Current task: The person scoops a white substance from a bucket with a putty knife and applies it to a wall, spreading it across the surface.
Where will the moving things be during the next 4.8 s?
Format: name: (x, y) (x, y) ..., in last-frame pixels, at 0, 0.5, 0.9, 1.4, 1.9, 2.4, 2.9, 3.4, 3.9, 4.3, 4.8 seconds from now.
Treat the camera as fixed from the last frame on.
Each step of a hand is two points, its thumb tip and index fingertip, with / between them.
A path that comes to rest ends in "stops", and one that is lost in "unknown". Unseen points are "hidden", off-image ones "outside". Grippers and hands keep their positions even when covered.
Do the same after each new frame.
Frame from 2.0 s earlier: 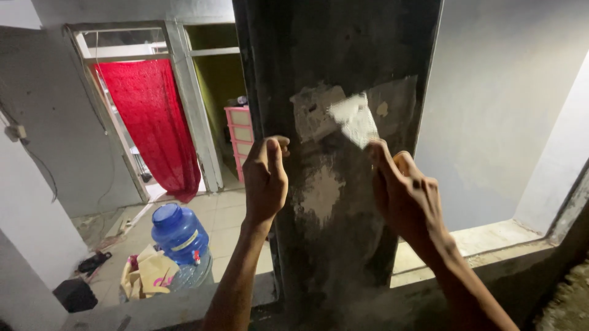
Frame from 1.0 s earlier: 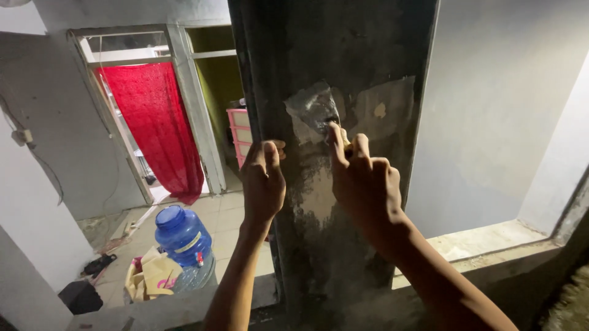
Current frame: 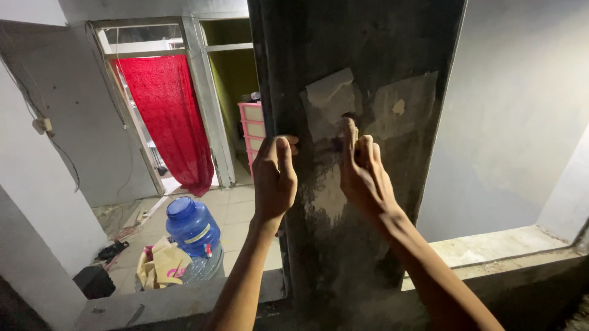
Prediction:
metal putty knife: (345, 115) (337, 139) (359, 161) (351, 110) (358, 155) (344, 134) (358, 162) (347, 125) (357, 163) (342, 116) (348, 174)
left hand: (281, 140)/(293, 140) (281, 134)/(293, 133) (280, 130)/(293, 133) (280, 130)/(293, 132) (282, 131)/(293, 133) (275, 135)/(290, 135) stops
right hand: (351, 161)/(352, 119) (352, 190)/(348, 152) (380, 212)/(372, 162) (374, 157)/(364, 110) (376, 199)/(368, 153) (356, 172)/(353, 138) (376, 207)/(373, 169) (365, 172)/(358, 128) (382, 209)/(365, 161) (355, 168)/(349, 114) (373, 223)/(358, 169)

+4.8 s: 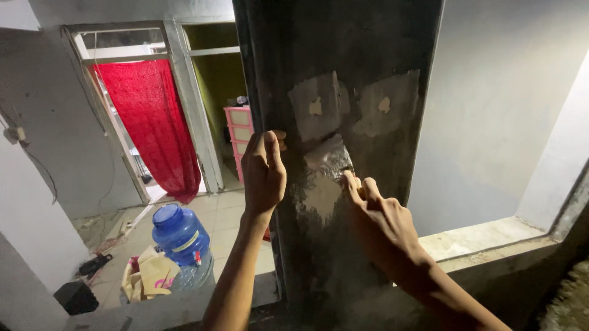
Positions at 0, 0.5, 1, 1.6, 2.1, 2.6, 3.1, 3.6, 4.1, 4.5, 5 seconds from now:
metal putty knife: (341, 171) (327, 124) (321, 146) (328, 111) (332, 153) (321, 121) (323, 142) (322, 119) (330, 150) (321, 136) (319, 140)
left hand: (269, 133)/(282, 136) (252, 138)/(268, 140) (252, 137)/(267, 137) (260, 130)/(273, 130) (260, 135)/(271, 135) (243, 140)/(260, 142) (242, 138)/(258, 139) (242, 134)/(258, 136) (239, 133)/(254, 132) (239, 133)/(257, 134) (234, 136)/(253, 135)
right hand: (368, 217)/(352, 165) (343, 162)/(334, 125) (337, 188)/(331, 155) (347, 152)/(337, 112) (353, 193)/(342, 151) (339, 155)/(326, 121) (341, 171)/(331, 145) (337, 154)/(328, 119) (374, 176)/(357, 162) (341, 171)/(327, 137) (345, 173)/(331, 147)

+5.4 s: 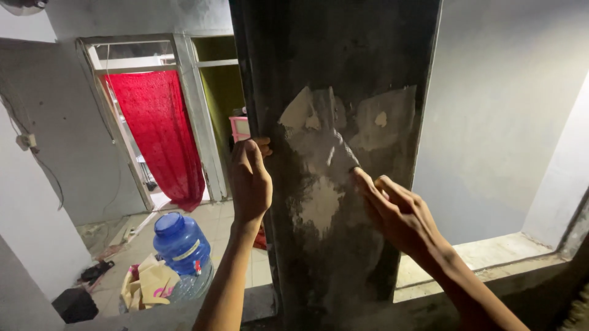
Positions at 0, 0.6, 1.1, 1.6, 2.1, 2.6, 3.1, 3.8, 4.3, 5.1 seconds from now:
metal putty knife: (349, 167) (333, 140) (337, 139) (339, 158) (335, 126) (358, 166) (335, 123) (340, 156) (337, 159) (363, 134)
left hand: (250, 143)/(266, 142) (257, 146)/(270, 147) (257, 147)/(272, 149) (262, 152)/(274, 152) (264, 149)/(277, 151) (266, 150)/(279, 150) (270, 149)/(280, 152) (261, 147)/(274, 147) (277, 148)/(286, 147) (285, 148)/(294, 146)
right hand: (368, 198)/(354, 168) (362, 179)/(344, 141) (359, 178)/(346, 143) (367, 195)/(350, 157) (345, 153)/(340, 129) (375, 199)/(366, 167) (353, 158)/(340, 125) (352, 188)/(346, 157) (358, 195)/(347, 159) (378, 170)/(369, 134)

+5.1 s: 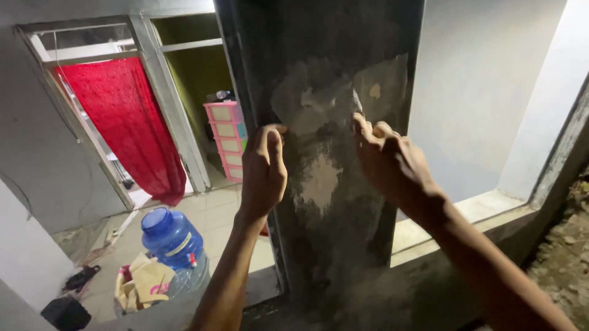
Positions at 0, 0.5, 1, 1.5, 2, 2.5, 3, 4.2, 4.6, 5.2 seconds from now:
metal putty knife: (352, 114) (338, 108) (340, 141) (340, 104) (334, 137) (342, 112) (325, 141) (347, 153) (323, 129) (326, 125)
left hand: (274, 133)/(282, 131) (273, 133)/(281, 134) (257, 139)/(266, 136) (259, 125)/(268, 128) (255, 127)/(263, 135) (252, 122)/(265, 131) (245, 135)/(258, 134) (243, 137)/(258, 141) (250, 129)/(260, 136) (248, 127)/(260, 127)
right hand: (370, 151)/(359, 114) (347, 141)/(341, 110) (353, 176)/(347, 143) (357, 147)/(345, 110) (350, 176)/(341, 140) (362, 154)/(349, 116) (351, 186)/(334, 139) (359, 190)/(352, 154) (344, 178)/(335, 133) (341, 162)/(333, 124)

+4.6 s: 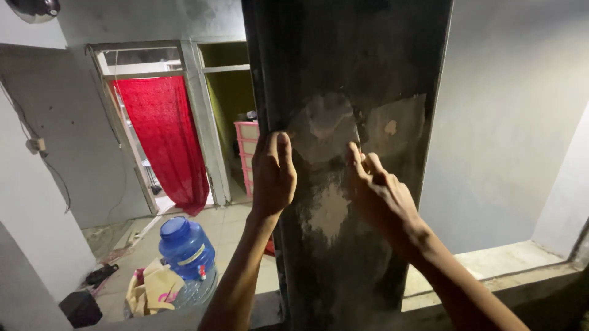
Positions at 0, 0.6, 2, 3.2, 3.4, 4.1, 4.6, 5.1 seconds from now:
metal putty knife: (348, 142) (351, 138) (369, 179) (368, 162) (363, 119) (363, 185) (353, 208) (317, 240)
left hand: (282, 137)/(289, 144) (280, 135)/(289, 137) (296, 153)/(303, 157) (285, 143)/(296, 148) (294, 133)/(303, 138) (292, 159)/(300, 160) (264, 196)/(270, 202) (209, 266)/(217, 262)
right hand: (365, 189)/(358, 146) (363, 174)/(358, 137) (389, 222)/(380, 182) (381, 201)/(375, 167) (373, 153)/(366, 121) (388, 226)/(373, 185) (367, 232)/(371, 204) (335, 266)/(328, 234)

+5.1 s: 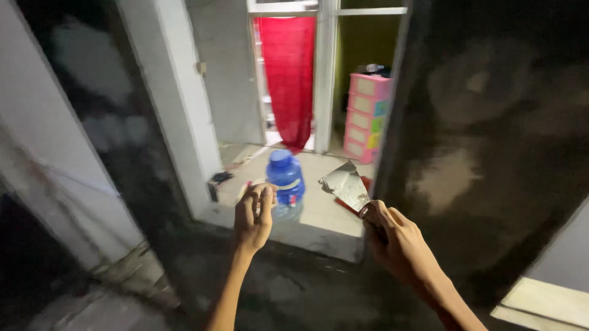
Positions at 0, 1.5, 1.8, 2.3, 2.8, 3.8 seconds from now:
metal putty knife: (361, 202) outside outside outside outside outside
left hand: (267, 190)/(275, 191) outside outside outside outside outside
right hand: (369, 230)/(373, 201) outside outside outside outside outside

